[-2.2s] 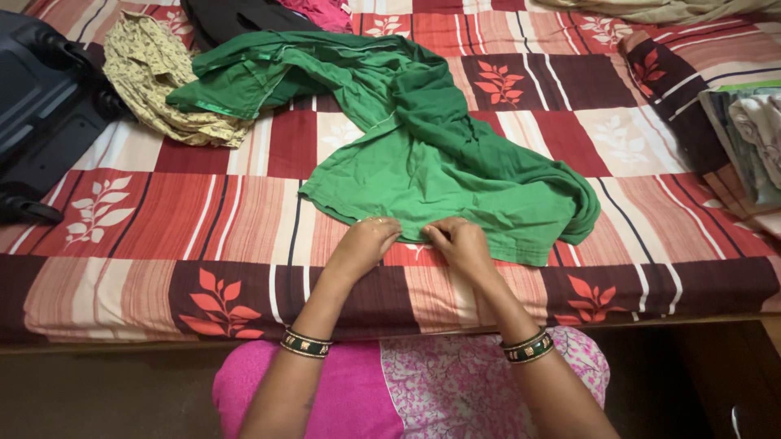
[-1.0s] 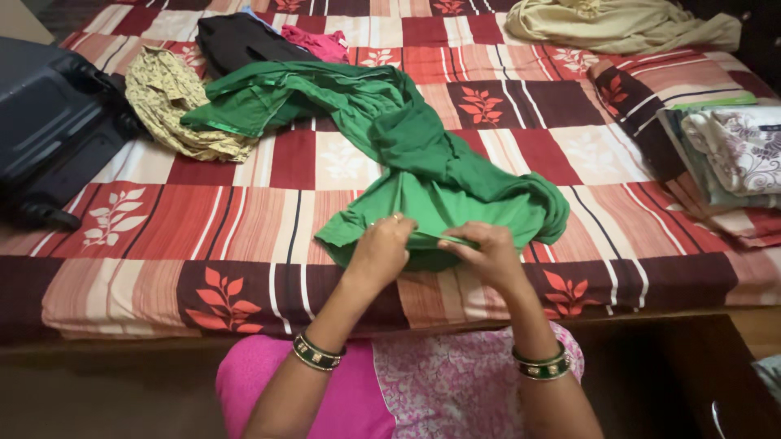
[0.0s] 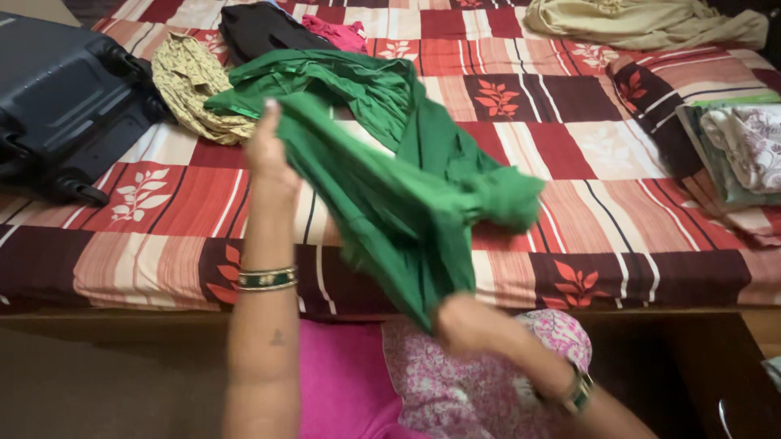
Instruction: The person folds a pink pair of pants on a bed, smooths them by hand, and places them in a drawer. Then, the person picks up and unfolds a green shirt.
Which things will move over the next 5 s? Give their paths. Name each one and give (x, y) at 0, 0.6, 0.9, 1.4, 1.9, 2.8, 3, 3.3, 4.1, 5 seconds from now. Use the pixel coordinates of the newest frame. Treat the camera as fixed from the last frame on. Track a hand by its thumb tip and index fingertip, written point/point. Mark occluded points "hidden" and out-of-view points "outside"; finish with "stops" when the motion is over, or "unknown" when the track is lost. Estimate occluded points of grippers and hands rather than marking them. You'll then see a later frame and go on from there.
green shirt with gold trim: (409, 177) (395, 198) (377, 207) (376, 194) (413, 194) (413, 202) (418, 211) (413, 207) (411, 212) (380, 222)
left hand: (270, 100)/(293, 101) (312, 170)/(340, 178) (290, 170)/(329, 172) (283, 174)/(308, 179) (431, 239)/(421, 202) (336, 220)/(348, 207) (373, 203)/(382, 193) (398, 170)/(407, 160) (360, 196)/(364, 177) (220, 234)/(224, 222)
right hand: (441, 339)/(449, 333) (409, 215)/(398, 203) (387, 237)/(411, 174) (480, 169)/(482, 149) (429, 186)/(437, 183) (543, 120)/(538, 107) (502, 194)/(503, 151) (444, 204)/(429, 180) (444, 192)/(428, 156) (490, 191)/(465, 177)

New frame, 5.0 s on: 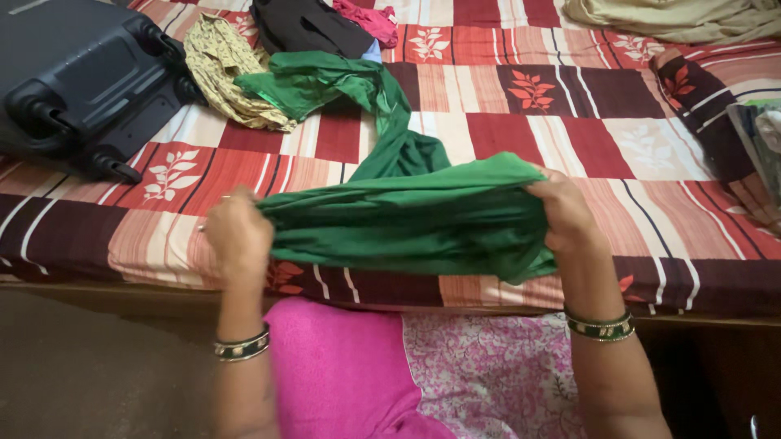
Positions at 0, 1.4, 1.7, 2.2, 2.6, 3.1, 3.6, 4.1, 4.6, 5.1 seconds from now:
green shirt with gold trim: (409, 207) (405, 209) (411, 208) (396, 203) (392, 217) (405, 204) (411, 210) (389, 242) (375, 218) (383, 210)
left hand: (248, 211)/(252, 199) (393, 155)/(402, 153) (381, 169)/(382, 162) (339, 159)/(344, 142) (336, 202)/(362, 176) (390, 257)/(389, 256) (389, 235)/(341, 170) (343, 138)/(343, 152) (290, 146)/(272, 134) (330, 257)/(337, 258)
right hand: (529, 182)/(502, 165) (435, 202)/(432, 176) (440, 167)/(427, 162) (443, 140)/(430, 138) (438, 200)/(443, 189) (437, 103)/(437, 114) (417, 142)/(415, 142) (386, 228)/(382, 210) (401, 236)/(401, 219) (452, 113)/(461, 130)

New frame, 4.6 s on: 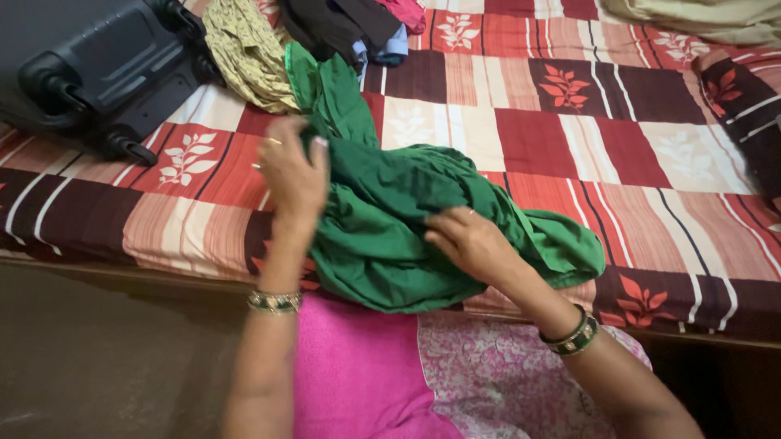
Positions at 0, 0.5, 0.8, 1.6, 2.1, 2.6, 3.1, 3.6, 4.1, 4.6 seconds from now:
green shirt with gold trim: (403, 219) (408, 210) (419, 212) (424, 191) (464, 229) (473, 261) (478, 234) (462, 153) (452, 189) (451, 196)
left hand: (320, 141)/(301, 128) (352, 256)/(359, 257) (377, 245)/(381, 210) (337, 111)/(341, 83) (405, 142)/(413, 115) (446, 250)/(445, 246) (407, 223)/(406, 224) (231, 105)/(237, 120) (427, 182)/(419, 148) (420, 306)/(415, 300)
right hand: (429, 240)/(429, 221) (485, 112)/(492, 130) (487, 129)/(498, 104) (477, 107)/(473, 97) (518, 147)/(526, 136) (457, 217)/(455, 204) (530, 116)/(530, 115) (713, 56)/(708, 63) (499, 141)/(506, 116) (484, 272)/(486, 269)

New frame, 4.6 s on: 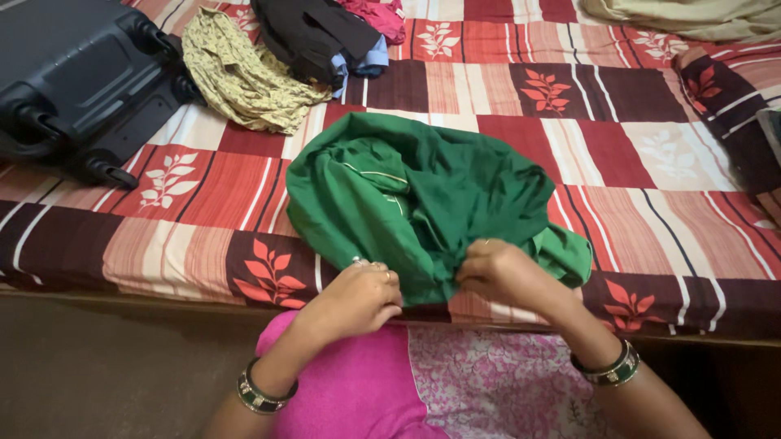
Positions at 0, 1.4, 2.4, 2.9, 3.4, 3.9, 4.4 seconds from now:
green shirt with gold trim: (427, 201) (419, 210) (429, 205) (402, 232) (420, 217) (412, 226) (398, 221)
left hand: (401, 313)/(396, 307) (420, 276)/(420, 244) (331, 181)/(345, 140) (247, 161)/(242, 141) (386, 203)/(369, 185) (357, 247)/(347, 245) (236, 218)/(249, 213)
right hand: (464, 276)/(466, 272) (475, 216)/(479, 188) (481, 130)/(483, 115) (401, 224)/(398, 186) (437, 117)/(426, 134) (420, 144)/(423, 121) (459, 176)/(459, 163)

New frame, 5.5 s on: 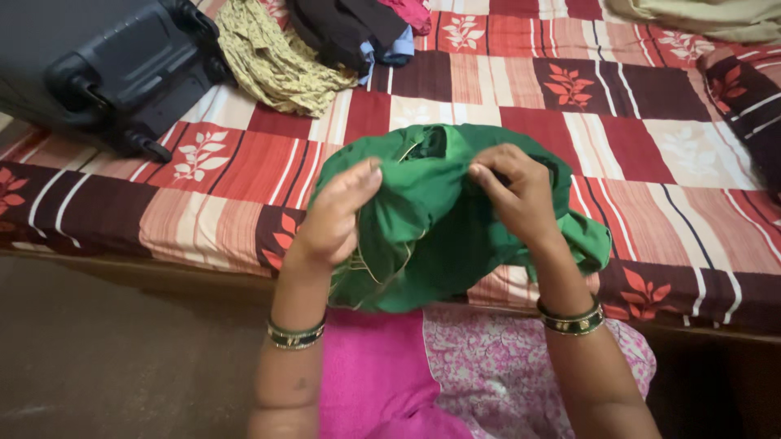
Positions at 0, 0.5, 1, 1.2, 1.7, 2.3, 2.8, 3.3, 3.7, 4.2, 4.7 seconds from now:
green shirt with gold trim: (439, 213) (434, 206) (444, 212) (447, 212) (450, 208) (453, 207) (474, 218) (468, 201) (467, 202) (479, 215) (481, 219)
left hand: (376, 176)/(397, 171) (404, 164)/(397, 150) (426, 187)/(435, 171) (431, 189)/(442, 178) (443, 213)/(451, 202) (477, 238)/(490, 225) (438, 310)/(440, 300) (379, 218)/(368, 205) (449, 265)/(453, 257) (445, 224)/(432, 180) (424, 211)/(429, 197)
right hand: (473, 170)/(472, 165) (481, 120)/(466, 116) (465, 168)/(455, 169) (479, 161)/(459, 161) (485, 180)/(468, 178) (501, 214)/(496, 221) (707, 191)/(717, 193) (416, 225)/(430, 209) (564, 193)/(542, 187) (551, 223)/(529, 221) (572, 223)/(547, 205)

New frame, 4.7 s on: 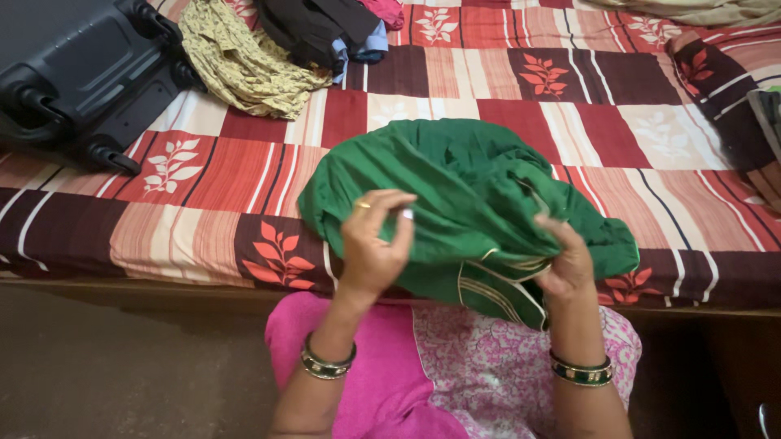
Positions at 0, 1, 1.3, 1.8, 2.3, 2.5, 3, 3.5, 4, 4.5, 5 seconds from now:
green shirt with gold trim: (464, 213) (465, 204) (467, 210) (466, 209) (466, 204) (466, 209) (468, 207) (463, 212) (458, 222) stops
left hand: (405, 209)/(408, 195) (483, 248)/(466, 224) (426, 215)/(431, 203) (434, 229)/(427, 218) (479, 276)/(477, 274) (422, 237)/(414, 244) (457, 251)/(433, 271) (397, 243)/(377, 202) (354, 264)/(346, 199) (322, 217)/(312, 193) (299, 210)/(271, 195)
right hand: (553, 212)/(528, 196) (571, 233)/(534, 206) (511, 232)/(504, 216) (554, 215)/(522, 202) (558, 210)/(528, 194) (567, 218)/(534, 197) (551, 231)/(510, 211) (508, 242)/(511, 212) (499, 246)/(460, 241) (507, 226)/(494, 214) (504, 224)/(493, 215)

